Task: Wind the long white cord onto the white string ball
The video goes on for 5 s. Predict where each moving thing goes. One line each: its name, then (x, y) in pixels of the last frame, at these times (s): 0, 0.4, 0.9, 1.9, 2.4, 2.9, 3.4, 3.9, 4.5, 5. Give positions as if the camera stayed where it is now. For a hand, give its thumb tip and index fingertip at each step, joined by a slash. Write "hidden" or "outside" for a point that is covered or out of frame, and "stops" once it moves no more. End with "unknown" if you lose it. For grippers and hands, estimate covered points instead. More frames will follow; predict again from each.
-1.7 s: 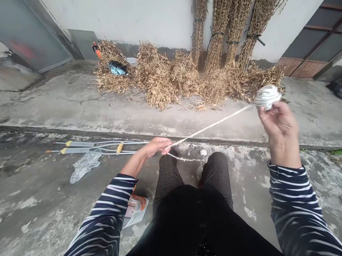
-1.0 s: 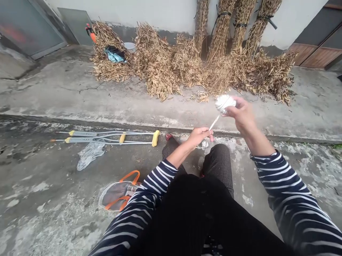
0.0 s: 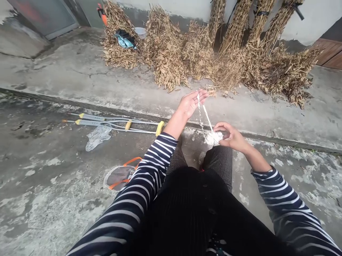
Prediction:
white string ball: (214, 139) (221, 135) (222, 121) (226, 119) (217, 119) (211, 137) (217, 144) (218, 146) (219, 144) (219, 134)
long white cord: (200, 107) (194, 117) (206, 138) (208, 131) (209, 133) (202, 126) (204, 134) (207, 145) (207, 143) (208, 137)
left hand: (198, 92)/(203, 90) (197, 109)/(196, 110) (219, 127)/(221, 119) (204, 136)/(205, 140) (206, 133)/(207, 137) (208, 122)/(207, 124) (214, 129)/(216, 128) (217, 136)/(220, 138) (210, 142)/(207, 143) (212, 133)/(210, 137)
right hand: (220, 142)/(214, 129) (224, 139)/(221, 125) (226, 123)/(222, 115) (223, 125)/(231, 116) (215, 123)/(221, 114) (214, 141)/(210, 132) (222, 147)/(216, 135) (223, 147)/(216, 138) (223, 148)/(219, 138) (224, 138)/(220, 131)

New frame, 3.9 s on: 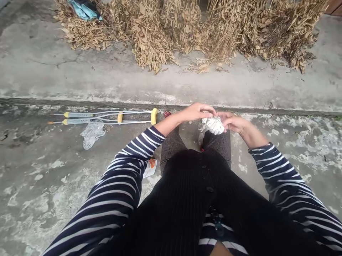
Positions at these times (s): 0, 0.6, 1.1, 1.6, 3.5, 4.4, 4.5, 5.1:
white string ball: (215, 126) (216, 124) (215, 114) (219, 111) hidden (253, 57) (258, 57) (241, 78)
long white cord: (203, 126) (202, 124) (202, 118) (210, 93) (185, 79) (197, 97) (192, 99) (185, 118)
left hand: (212, 116)/(216, 117) (206, 123)/(202, 124) (207, 113)/(205, 118) (211, 80)/(218, 83) (182, 68)/(184, 66) (199, 99)/(198, 105) (192, 101)/(191, 106) (187, 88)/(191, 79)
right hand: (219, 126)/(212, 118) (219, 128)/(214, 117) (220, 117)/(215, 110) (224, 114)/(214, 106) unknown

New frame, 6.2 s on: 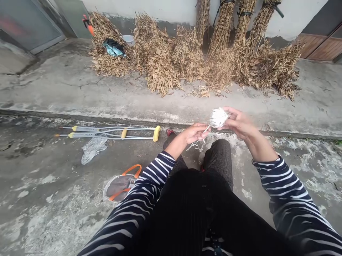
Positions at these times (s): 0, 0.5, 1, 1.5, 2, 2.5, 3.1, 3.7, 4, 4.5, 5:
white string ball: (219, 118) (217, 109) (241, 88) (218, 107) (217, 108) (220, 107) (224, 106) (220, 109) (225, 113) (222, 117) (225, 113)
long white cord: (203, 134) (207, 131) (198, 129) (220, 124) (206, 131) (208, 131) (201, 134) (203, 134) (202, 134) (199, 138) (199, 136)
left hand: (210, 127)/(209, 131) (207, 127)/(210, 132) (194, 131)/(192, 135) (223, 118)/(220, 114) (217, 121)/(216, 122) (212, 129)/(210, 132) (203, 134)/(203, 134) (217, 116)/(215, 121) (211, 122)/(213, 125) (207, 130)/(206, 133) (205, 133)/(204, 135)
right hand: (219, 124)/(218, 111) (219, 117)/(218, 103) (233, 101)/(243, 78) (218, 114)/(220, 99) (217, 113)/(217, 102) (222, 115)/(218, 102) (226, 113)/(222, 101) (222, 115)/(218, 104) (227, 119)/(219, 106) (224, 122)/(220, 109) (224, 120)/(224, 105)

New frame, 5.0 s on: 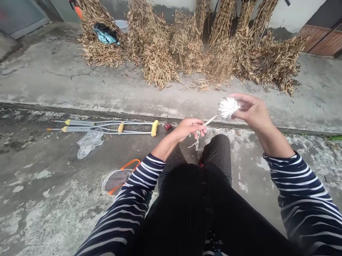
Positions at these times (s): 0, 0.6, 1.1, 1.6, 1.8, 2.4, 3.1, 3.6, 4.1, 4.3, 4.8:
white string ball: (228, 107) (233, 94) (234, 95) (205, 124) (204, 131) (215, 138) (218, 143) (216, 131) (215, 132) (214, 134) (212, 140)
long white cord: (200, 131) (204, 127) (197, 126) (200, 131) (197, 119) (201, 136) (206, 134) (201, 136) (202, 124) (200, 114) (200, 124)
left hand: (206, 128)/(205, 130) (207, 124)/(209, 125) (198, 128)/(197, 132) (202, 122)/(201, 127) (199, 114)/(201, 115) (210, 127)/(209, 125) (215, 132)/(211, 136) (211, 137)/(204, 139) (209, 116)/(206, 122) (201, 108)/(203, 110) (203, 118)/(202, 121)
right hand: (227, 115)/(227, 98) (230, 103)/(233, 82) (230, 101)/(234, 85) (211, 124)/(203, 118) (211, 133)/(203, 124) (218, 143)/(212, 130) (223, 148)/(218, 135) (224, 134)/(217, 125) (222, 134)/(215, 130) (221, 137)/(215, 132) (216, 144)/(213, 134)

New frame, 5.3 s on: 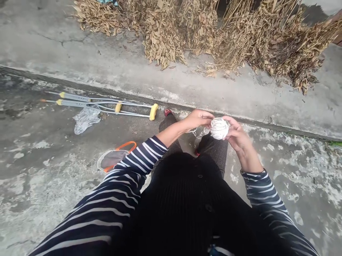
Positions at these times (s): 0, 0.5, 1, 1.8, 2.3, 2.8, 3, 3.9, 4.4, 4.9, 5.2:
white string ball: (219, 129) (227, 134) (252, 123) (218, 130) (215, 131) (219, 127) (226, 118) (217, 124) (218, 125) stops
long white cord: (200, 131) (203, 125) (201, 114) (200, 125) (199, 131) (203, 134) (207, 130) (204, 128) (206, 121) (207, 127) (208, 124)
left hand: (216, 122)/(216, 121) (215, 126)/(209, 129) (198, 119)/(197, 121) (214, 118)/(210, 120) (218, 121)/(213, 126) (210, 132)/(206, 135) (209, 133)/(208, 129) (207, 127)/(213, 123) (206, 117)/(210, 116) (207, 127)/(209, 127) (206, 124)/(208, 126)
right hand: (222, 134)/(219, 119) (230, 136)/(225, 122) (253, 127)/(251, 112) (222, 137)/(220, 118) (216, 137)/(216, 119) (218, 132)/(222, 120) (222, 122)/(229, 111) (213, 129)/(218, 119) (215, 130)/(216, 121) (215, 130)/(216, 122) (215, 132)/(215, 125)

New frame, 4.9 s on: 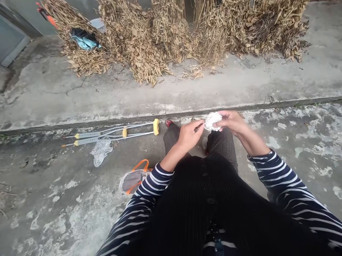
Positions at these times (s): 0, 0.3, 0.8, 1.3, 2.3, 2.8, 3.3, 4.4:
white string ball: (213, 122) (214, 123) (215, 121) (222, 125) (208, 125) (218, 126) (223, 135) (233, 93)
long white cord: (204, 126) (205, 122) (206, 120) (201, 128) hidden (201, 126) (212, 124) (221, 123)
left hand: (204, 125)/(206, 125) (202, 123)/(205, 124) (205, 120)/(208, 121) (198, 128)/(199, 128) unknown
right hand: (211, 126)/(211, 118) (212, 128)/(211, 121) (216, 127)/(211, 118) (224, 130)/(218, 117) (211, 132)/(212, 116) (221, 130)/(217, 115) (227, 137)/(220, 124) (235, 98)/(233, 93)

